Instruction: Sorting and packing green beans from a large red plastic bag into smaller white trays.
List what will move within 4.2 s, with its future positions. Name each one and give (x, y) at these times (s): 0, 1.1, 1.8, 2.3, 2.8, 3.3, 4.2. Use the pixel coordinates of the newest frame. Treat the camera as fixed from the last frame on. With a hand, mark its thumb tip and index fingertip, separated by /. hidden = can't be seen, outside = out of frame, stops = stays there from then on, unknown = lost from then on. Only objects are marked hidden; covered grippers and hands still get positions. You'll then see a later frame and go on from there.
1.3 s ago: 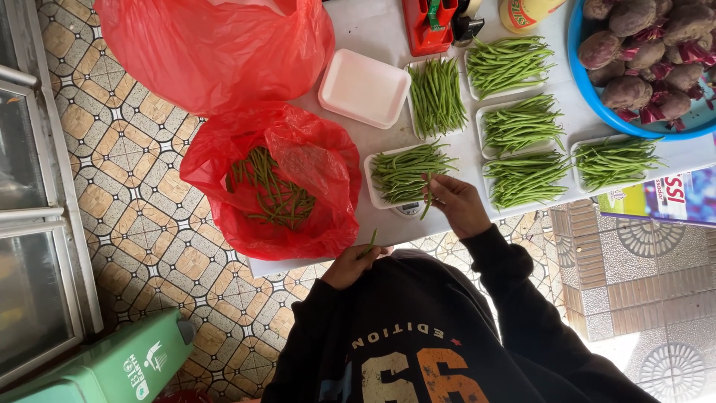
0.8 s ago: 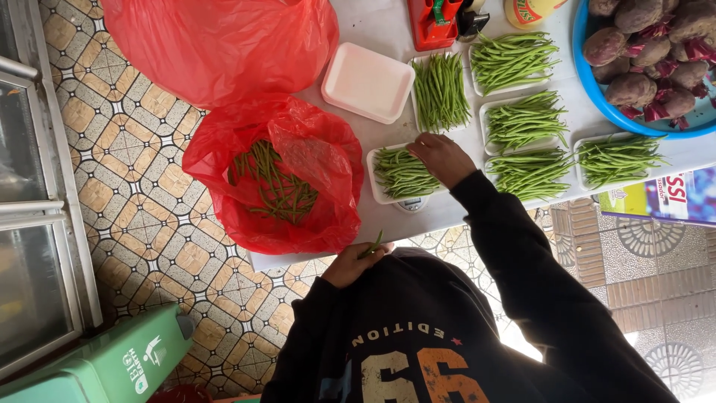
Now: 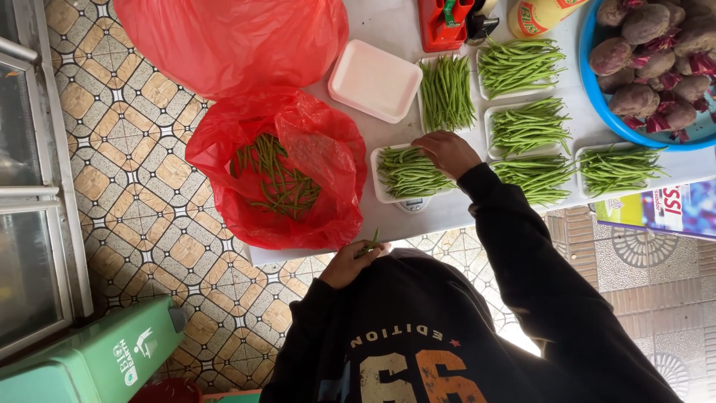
green bean: (369, 245) (368, 216) (439, 167) hidden hidden hidden hidden
left hand: (380, 247)/(385, 247) (325, 227)/(326, 196) (331, 226)/(359, 215) (333, 225)/(359, 215) (312, 209)/(314, 196) (277, 162)/(268, 160) (273, 181)/(275, 177)
right hand: (420, 151)/(413, 145) (388, 226)/(388, 219) (445, 164)/(440, 162) (457, 175)/(454, 169) (471, 200)/(472, 199) (462, 216)/(463, 216) (427, 239)/(429, 234)

